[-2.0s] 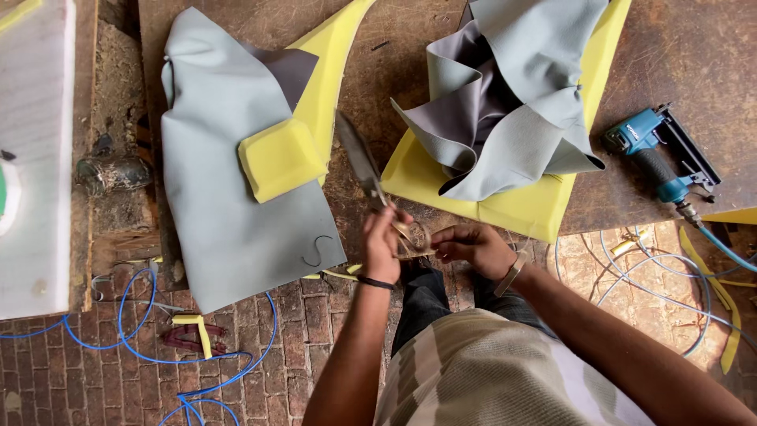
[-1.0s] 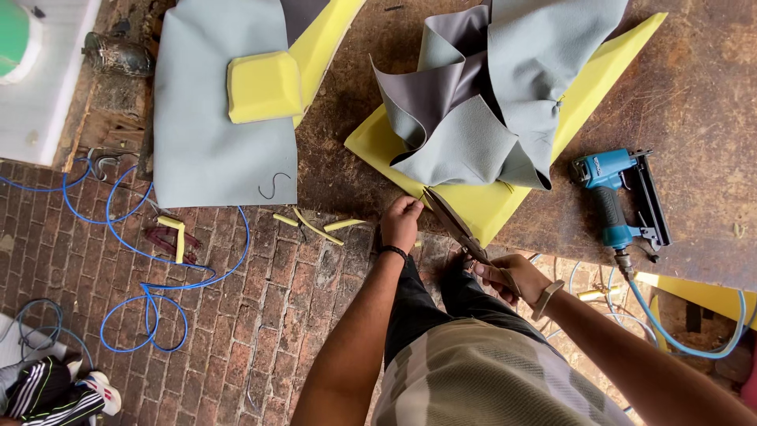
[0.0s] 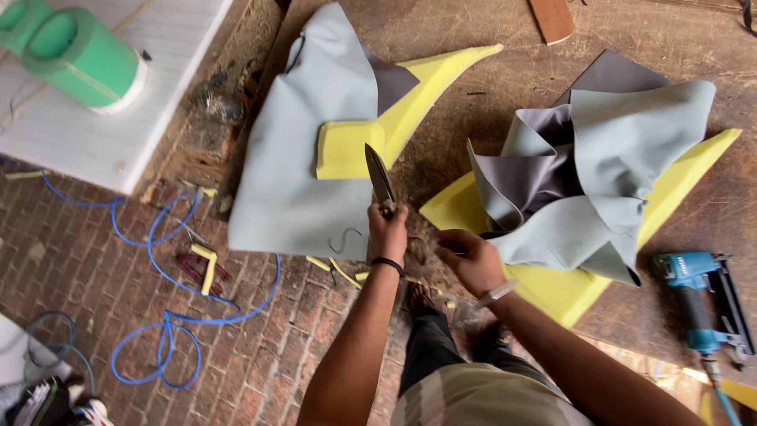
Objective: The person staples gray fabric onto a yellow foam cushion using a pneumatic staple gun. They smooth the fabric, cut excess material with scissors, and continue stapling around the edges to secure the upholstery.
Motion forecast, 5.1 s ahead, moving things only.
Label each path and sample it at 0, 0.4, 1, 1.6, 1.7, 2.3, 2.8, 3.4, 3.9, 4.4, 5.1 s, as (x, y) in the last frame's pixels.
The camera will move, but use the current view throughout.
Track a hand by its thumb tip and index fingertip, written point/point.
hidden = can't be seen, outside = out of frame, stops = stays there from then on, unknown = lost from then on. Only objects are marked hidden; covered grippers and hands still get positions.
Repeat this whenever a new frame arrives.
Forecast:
large metal scissors: (387, 201) (335, 125) (325, 139) stops
blue pneumatic staple gun: (700, 299) (700, 299) (700, 299) (704, 295) (733, 292) outside stops
gray tufted upholstery fabric: (585, 178) (582, 154) (539, 200) (559, 193) (556, 194) (545, 182) (575, 187) (426, 207) (495, 196) (596, 192) (557, 206)
curved yellow foam cushion: (568, 266) (568, 266) (568, 266) (659, 223) (656, 225) (649, 225) (631, 295) (632, 241) stops
piece of dark thread: hidden hidden hidden hidden hidden hidden hidden (574, 196) (547, 206) hidden hidden
left hand: (404, 208)/(391, 206) (361, 142)/(340, 121) (407, 188)/(385, 170) (607, 308)/(574, 251) (582, 308)/(576, 256) (532, 293)/(541, 287) (520, 255)/(514, 224) (476, 286)/(465, 276) (534, 263)/(529, 254) (557, 211)/(557, 205) (506, 237)/(498, 231)
right hand: (443, 253)/(444, 240) (543, 240)/(578, 202) (560, 339)/(550, 329) (678, 288)/(660, 267) (708, 280)/(690, 258) (639, 224)/(643, 191) (664, 242)/(644, 242) (574, 221)/(558, 203) (546, 214)/(538, 218) (594, 226)/(585, 229) (601, 239)/(593, 244)

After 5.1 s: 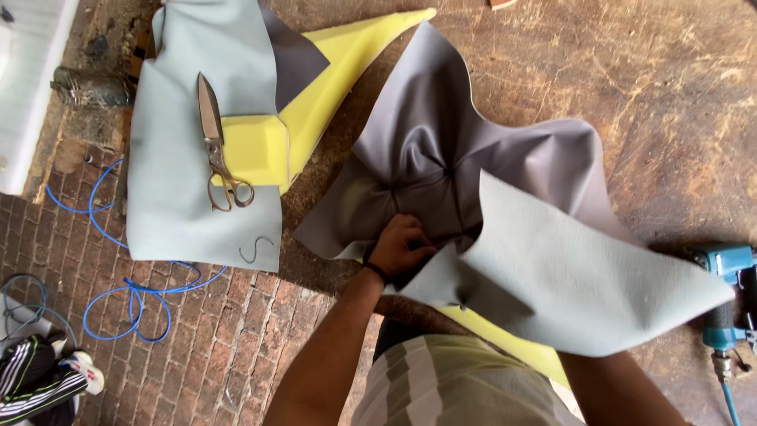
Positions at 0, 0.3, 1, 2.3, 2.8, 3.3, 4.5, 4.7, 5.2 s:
gray tufted upholstery fabric: (491, 219) (487, 215) (487, 214) (488, 211) (489, 217) (495, 213) (430, 149) stops
piece of dark thread: hidden hidden hidden hidden hidden hidden (480, 233) (485, 232) (496, 230)
left hand: (433, 249)/(426, 240) (428, 253)/(428, 244) (425, 256)/(424, 245) (424, 240)/(421, 233) (426, 173)/(417, 169) (555, 342)/(570, 298) (467, 231)/(474, 201) (488, 240)/(500, 217) (485, 235)/(487, 222)
right hand: (537, 250)/(532, 249) (541, 253)/(535, 252) (541, 250)/(536, 251) (529, 250)/(526, 253) (531, 255)/(527, 258) (504, 234)/(501, 237) (496, 233)/(495, 229) (498, 237)/(500, 233) (526, 236)/(522, 233)

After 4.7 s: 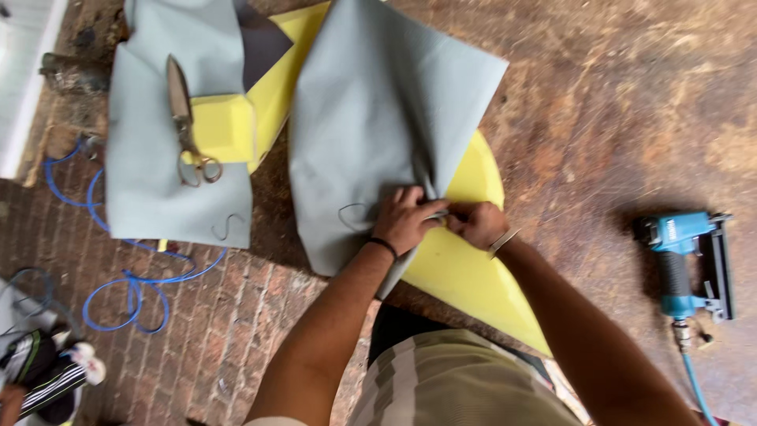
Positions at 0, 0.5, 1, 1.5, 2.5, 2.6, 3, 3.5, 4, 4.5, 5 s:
blue pneumatic staple gun: (686, 260) (686, 260) (686, 260) (701, 257) (493, 231) (489, 230) (479, 225) (495, 216) (503, 220) (596, 209) (609, 224)
gray tufted upholstery fabric: (384, 136) (380, 137) (380, 133) (385, 131) (403, 145) (401, 145) (404, 146) (408, 141) (403, 140) (383, 134) (375, 126)
curved yellow foam cushion: (467, 254) (467, 254) (467, 254) (467, 254) (467, 254) (467, 254) (467, 254) (467, 254) (467, 254) (467, 254) (420, 254)
piece of dark thread: (446, 216) (458, 215) (472, 226) stops
left hand: (439, 218)/(449, 195) (437, 214)/(439, 201) (431, 216)/(442, 205) (438, 215)/(446, 204) (439, 217)/(445, 210) (439, 217)/(444, 209) (443, 214)/(438, 200) (443, 212)/(433, 197) (443, 210)/(432, 196) (428, 217)/(425, 202) (287, 156)/(278, 146)
right hand: (450, 216)/(454, 213) (476, 214)/(474, 213) (624, 209)/(613, 207) (653, 272)/(720, 261) (477, 246)/(486, 251) (475, 245)/(483, 250) (474, 243)/(481, 241) (477, 236)/(482, 240) (484, 239)/(494, 240) (564, 232)/(585, 198) (399, 208)/(396, 196)

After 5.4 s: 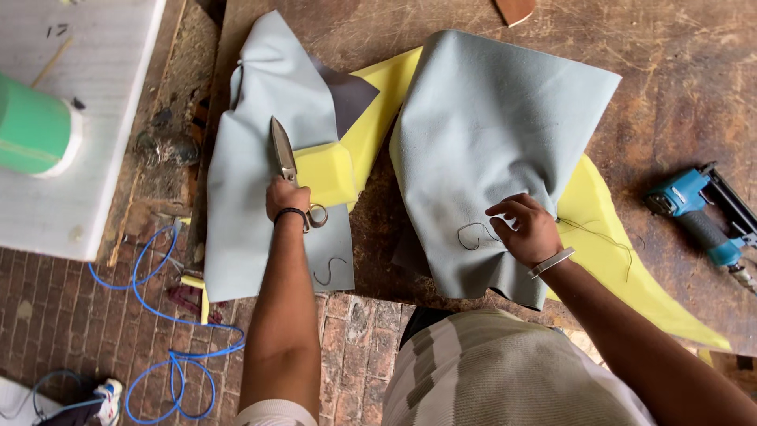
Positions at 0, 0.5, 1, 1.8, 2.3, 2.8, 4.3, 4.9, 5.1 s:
large metal scissors: (290, 175) (556, 188) (621, 286) (591, 288) (592, 288) (642, 253) hidden (648, 82) (648, 82)
gray tufted upholstery fabric: (497, 160) (497, 160) (497, 160) (497, 160) (497, 160) (497, 160) (594, 205) (580, 196) (580, 202)
piece of dark thread: (597, 234) (597, 234) (603, 229) (602, 216) (598, 221) (492, 165) (361, 144) stops
left hand: (302, 190)/(287, 184) (543, 225)/(557, 202) (582, 218)/(578, 216) (579, 210)/(575, 209) (574, 213)/(571, 212) (456, 171)/(456, 168) (668, 368)/(674, 344) (558, 255)/(569, 247) (558, 255)/(567, 248)
right hand: (494, 221)/(490, 212) (529, 263)/(531, 243) (596, 320)/(591, 327) (570, 318)/(577, 337) (579, 321)/(588, 331) (627, 274)/(631, 288) (606, 300)/(605, 289) (628, 292)/(621, 280) (652, 306)/(640, 289)

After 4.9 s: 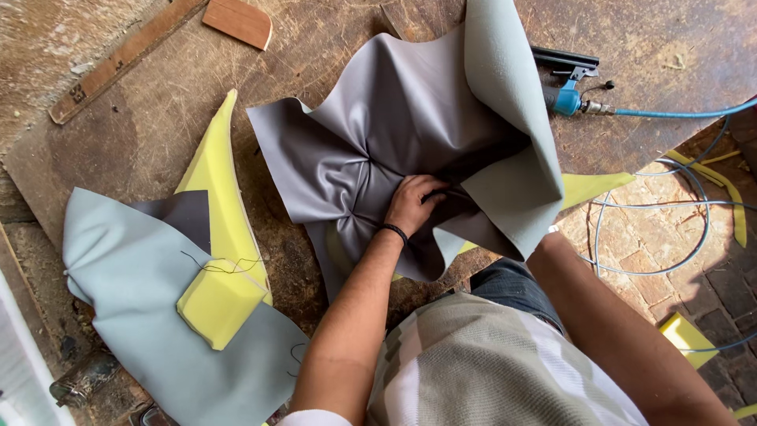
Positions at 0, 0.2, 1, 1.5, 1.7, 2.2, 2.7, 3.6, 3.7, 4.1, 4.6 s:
blue pneumatic staple gun: (563, 80) (563, 80) (563, 80) (563, 80) (563, 80) (563, 80) (563, 80) (563, 80) (563, 80) (598, 32) (619, 146)
gray tufted upholstery fabric: (408, 154) (412, 157) (422, 142) (465, 114) (453, 121) (458, 113) (444, 111) (415, 126) (414, 122) (412, 112) (393, 127)
left hand: (443, 200)/(445, 188) (444, 200)/(446, 189) (442, 192)/(443, 183) (575, 203)/(603, 189) (446, 161)/(445, 140) (500, 194)/(508, 183) (486, 203)/(491, 189) (478, 205)/(480, 198) (478, 203)/(480, 197) stops
right hand: (514, 183)/(507, 172) (536, 180)/(524, 169) (513, 204)/(508, 183) (523, 200)/(518, 190) (521, 198)/(516, 195) (520, 197)/(516, 195) (523, 198)/(516, 197) (517, 206)/(511, 204) (520, 200)/(517, 199) (530, 97)/(534, 62) (601, 186)/(615, 159)

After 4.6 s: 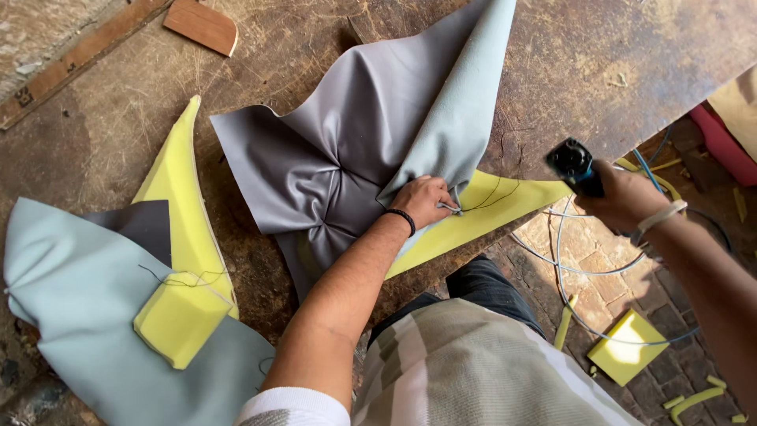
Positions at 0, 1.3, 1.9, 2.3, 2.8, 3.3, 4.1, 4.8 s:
blue pneumatic staple gun: (585, 175) (475, 233) (481, 231) (485, 226) (568, 117) (548, 89) stops
gray tufted upholstery fabric: (367, 148) (363, 158) (364, 157) (366, 158) (370, 155) (366, 150) (350, 148) (374, 160)
left hand: (450, 215)/(452, 210) (440, 203)/(447, 203) (445, 206)/(448, 203) (445, 202)/(448, 202) (445, 214)/(443, 203) (466, 227)/(471, 203) (337, 180)/(325, 164) (356, 148)/(327, 119)
right hand: (569, 205)/(581, 178) (477, 241)/(489, 251) (480, 240)/(490, 248) (482, 237)/(494, 245) (561, 154)/(565, 107) (508, 137)/(502, 133) (386, 214)/(374, 179) (391, 161)/(387, 151)

